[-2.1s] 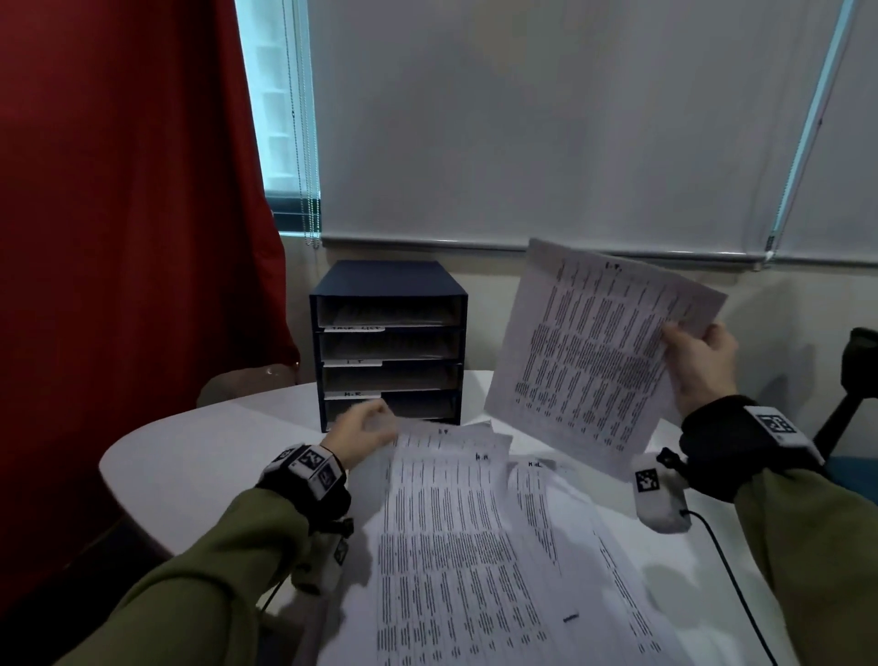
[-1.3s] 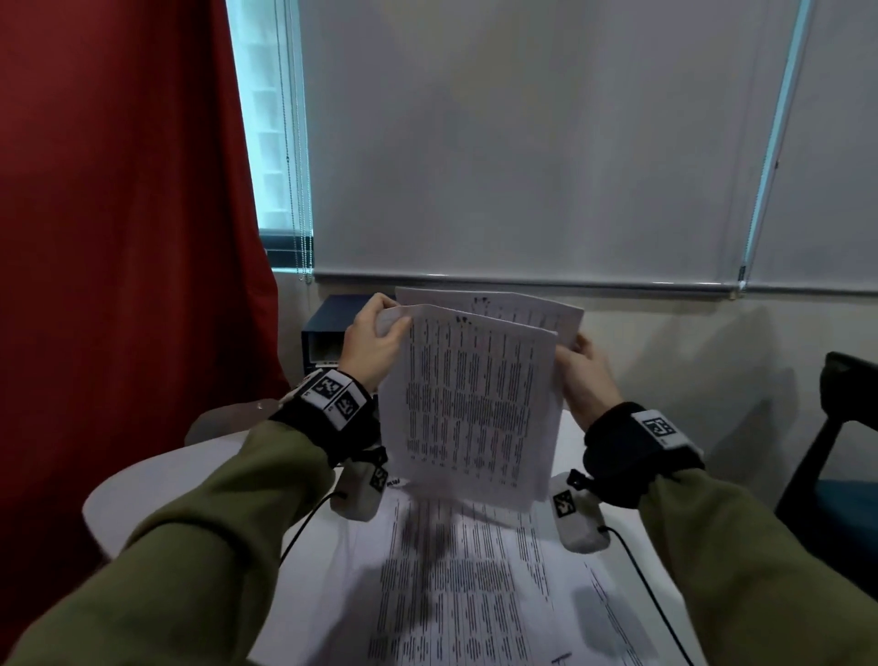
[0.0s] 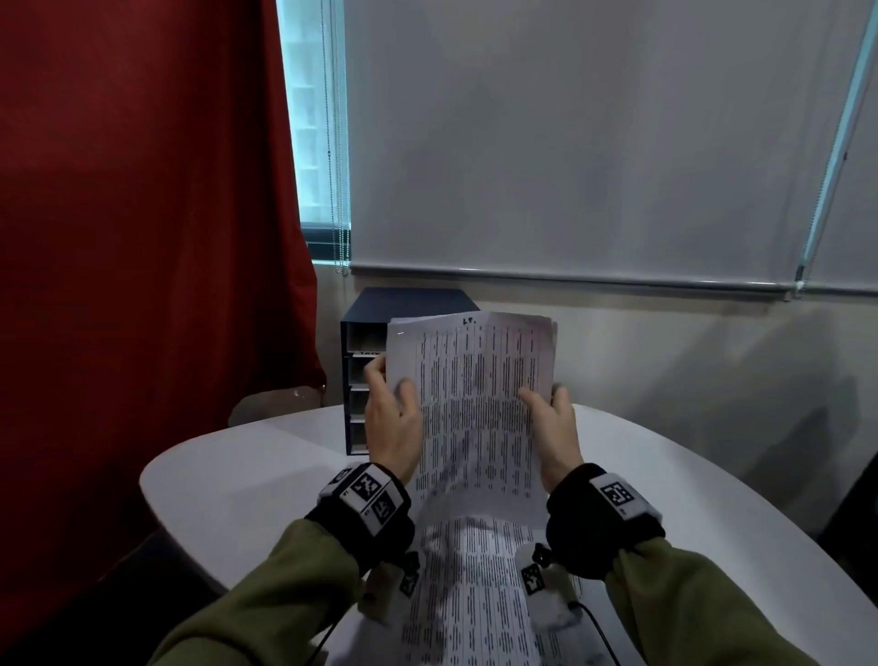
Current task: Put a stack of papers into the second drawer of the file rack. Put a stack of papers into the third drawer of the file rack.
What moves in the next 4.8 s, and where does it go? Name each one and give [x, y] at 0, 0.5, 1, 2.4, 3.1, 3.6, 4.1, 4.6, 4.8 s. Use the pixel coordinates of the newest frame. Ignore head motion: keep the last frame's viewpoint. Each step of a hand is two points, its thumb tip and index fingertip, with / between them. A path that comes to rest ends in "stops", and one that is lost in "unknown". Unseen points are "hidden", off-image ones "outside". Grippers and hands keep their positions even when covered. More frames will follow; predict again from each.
stack of printed papers marked I.T.: [472, 415] [461, 443] [422, 408] hidden hidden hidden hidden hidden hidden
stack of printed papers marked H.R.: [471, 597] [471, 597] [471, 597] [477, 575] [482, 580] [479, 575] [481, 574] [496, 576] [530, 552]
left hand: [404, 384]/[394, 361] [395, 458]/[397, 437] [364, 429]/[368, 430] [427, 494]/[433, 481] [402, 505]/[402, 497] [398, 491]/[396, 467] [391, 496]/[393, 479] [398, 502]/[395, 492] [404, 492]/[398, 486]
right hand: [521, 393]/[522, 387] [525, 476]/[517, 462] [474, 425]/[476, 416] [559, 556]/[557, 546] [584, 515]/[579, 486] [571, 487]/[564, 480] [579, 470]/[575, 472] [594, 472]/[593, 462] [615, 424]/[615, 426]

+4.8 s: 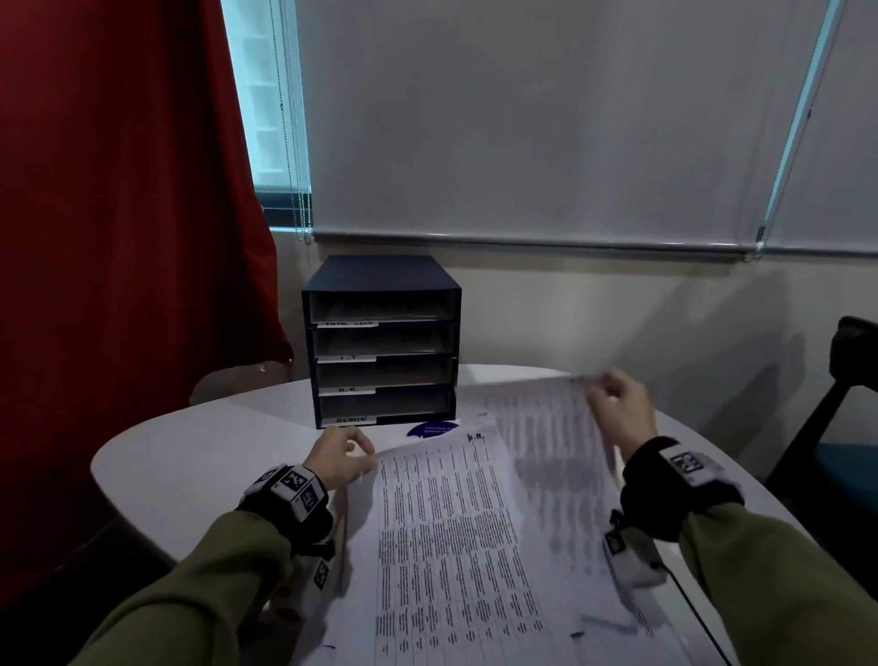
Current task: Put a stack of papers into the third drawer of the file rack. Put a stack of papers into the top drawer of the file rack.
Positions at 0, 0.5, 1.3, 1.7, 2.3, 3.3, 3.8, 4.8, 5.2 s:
stack of printed papers marked H.R.: [501, 515] [507, 438] [462, 403] [452, 408] [389, 410] hidden hidden hidden hidden
stack of printed papers marked ADMIN: [419, 443] [419, 443] [419, 443] [419, 443] [419, 443] [419, 443] [455, 520] [505, 543] [508, 538]
left hand: [376, 462]/[369, 457] [379, 355]/[376, 349] [399, 376]/[378, 343] [389, 433]/[382, 411] [337, 424]/[341, 426] [378, 418]/[385, 418] [373, 452]/[388, 451] [434, 440]/[445, 438] [438, 441]/[434, 440]
right hand: [585, 386]/[584, 388] [605, 283]/[618, 288] [522, 349]/[525, 337] [515, 441]/[504, 427] [444, 418]/[445, 409] [461, 418]/[461, 427] [517, 476]/[520, 460] [569, 505]/[560, 499] [566, 506]/[564, 500]

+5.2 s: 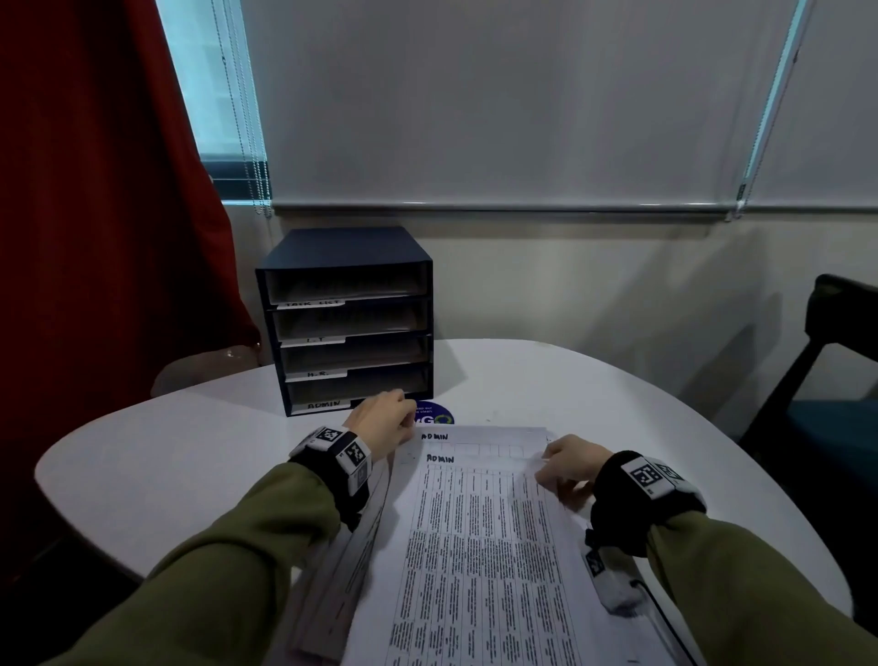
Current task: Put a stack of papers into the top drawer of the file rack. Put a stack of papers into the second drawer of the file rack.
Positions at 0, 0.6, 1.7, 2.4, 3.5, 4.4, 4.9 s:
stack of printed papers marked ADMIN: [477, 549] [474, 528] [415, 434] [363, 401] hidden hidden hidden
loose pile of printed sheets: [466, 584] [466, 584] [466, 584] [466, 584] [466, 584] [459, 537] [466, 533]
left hand: [413, 424]/[408, 423] [395, 410]/[396, 412] [341, 451]/[336, 431] [297, 425]/[306, 419] [398, 448]/[393, 442] [367, 441]/[364, 422] [383, 427]/[386, 429]
right hand: [547, 483]/[545, 479] [524, 435]/[537, 435] [485, 437]/[470, 439] [414, 397]/[419, 395] [508, 443]/[507, 444] [523, 495]/[525, 489] [527, 485]/[530, 475]

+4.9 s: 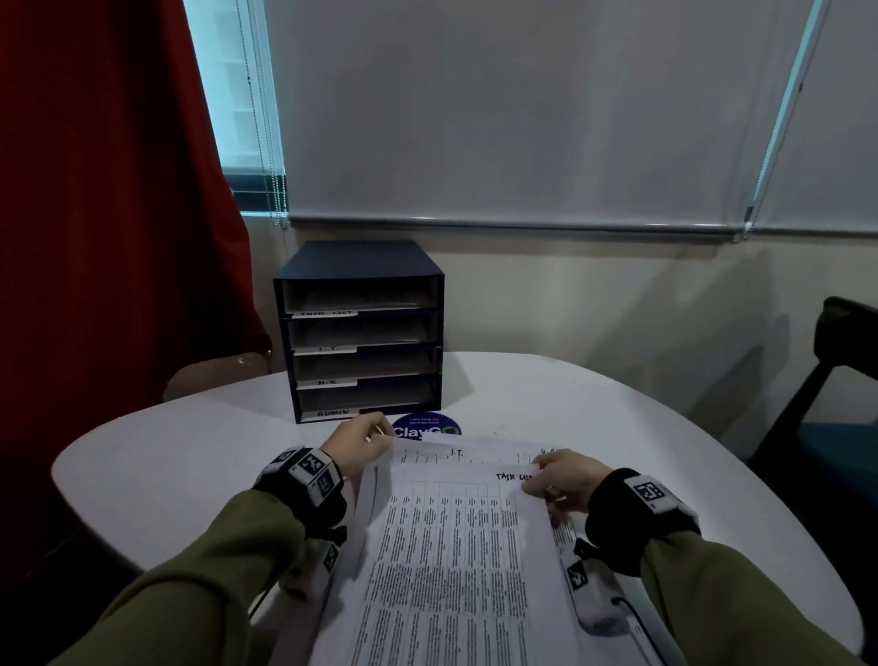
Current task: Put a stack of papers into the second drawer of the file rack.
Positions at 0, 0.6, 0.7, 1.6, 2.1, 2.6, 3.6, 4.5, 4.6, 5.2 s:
stack of printed papers marked TASK LIST: [446, 574] [437, 597] [438, 597] [401, 597] [392, 595] [404, 605] [384, 615] [516, 367] [541, 342] [459, 475]
loose pile of printed sheets: [473, 542] [489, 551] [490, 551] [468, 552] [475, 548] [487, 556] [453, 557] [444, 564] [442, 559] [400, 458]
left hand: [392, 435]/[395, 438] [373, 515]/[387, 483] [376, 513]/[387, 481] [343, 508]/[356, 487] [326, 531]/[333, 517] [337, 529]/[354, 512] [325, 535]/[334, 522] [345, 477]/[337, 444] [373, 463]/[367, 433] [375, 377]/[359, 385]
right hand: [533, 498]/[537, 488] [570, 472]/[565, 475] [564, 470]/[562, 462] [541, 464]/[534, 463] [542, 478]/[546, 474] [551, 456]/[544, 448] [509, 474]/[501, 478] [590, 295]/[597, 293] [621, 258]/[628, 259] [531, 351]/[537, 357]

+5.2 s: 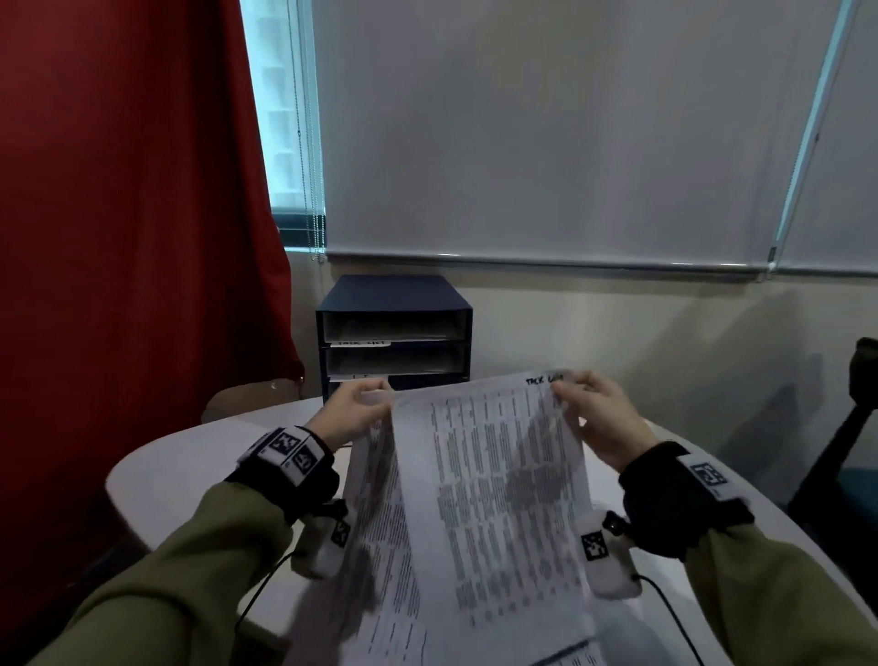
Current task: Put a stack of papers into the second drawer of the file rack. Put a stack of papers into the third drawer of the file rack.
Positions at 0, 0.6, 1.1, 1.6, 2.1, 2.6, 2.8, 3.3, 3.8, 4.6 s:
stack of printed papers marked TASK LIST: [487, 501] [453, 419] [453, 419] [407, 378] [405, 334] [397, 329] stops
loose pile of printed sheets: [412, 643] [412, 643] [412, 643] [412, 643] [412, 643] [412, 643] [412, 643] [438, 564] [442, 581] [447, 586]
left hand: [409, 404]/[395, 411] [390, 364]/[373, 336] [393, 454]/[383, 432] [347, 393]/[352, 392] [353, 348]/[350, 348] [355, 337]/[365, 338] [373, 422]/[370, 422] [358, 501]/[350, 473] [372, 511]/[363, 492] [349, 544]/[356, 531]
right hand: [556, 384]/[563, 389] [534, 330]/[552, 320] [503, 463]/[498, 448] [472, 401]/[464, 396] [460, 356]/[458, 354] [456, 354]/[447, 351] [487, 435]/[484, 442] [518, 527]/[516, 520] [506, 536]/[497, 520] [514, 477]/[506, 464]

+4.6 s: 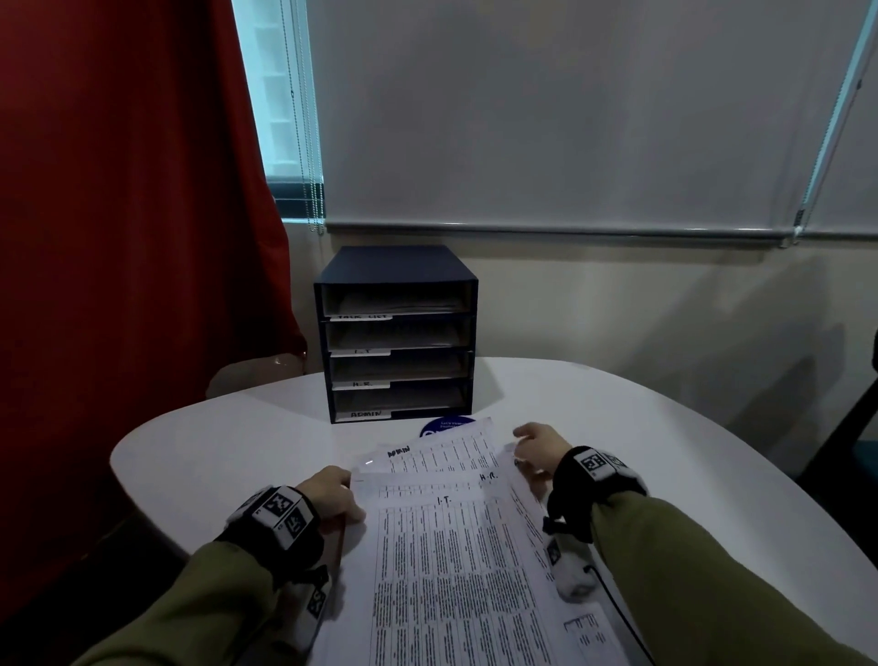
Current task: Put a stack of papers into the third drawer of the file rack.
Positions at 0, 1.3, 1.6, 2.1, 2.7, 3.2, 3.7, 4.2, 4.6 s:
stack of printed papers marked H.R.: [439, 482] [456, 508] [457, 499] [511, 427] [519, 326] [479, 346] [471, 375] [459, 404] [433, 446]
loose pile of printed sheets: [453, 563] [457, 580] [459, 588] [467, 589] [473, 552] [457, 554] stops
left hand: [354, 520]/[361, 507] [368, 533]/[383, 505] [368, 531]/[385, 500] [401, 471]/[390, 463] [396, 331]/[401, 338] [399, 252]/[394, 276] [394, 302]/[357, 251] [401, 452]/[401, 425] [363, 459]/[372, 453]
right hand: [521, 453]/[513, 439] [520, 462]/[525, 454] [530, 437]/[527, 437] [571, 356]/[571, 361] [650, 226]/[659, 220] [577, 246]/[568, 258] [533, 300]/[538, 286] [513, 450]/[509, 441] [496, 478]/[486, 469]

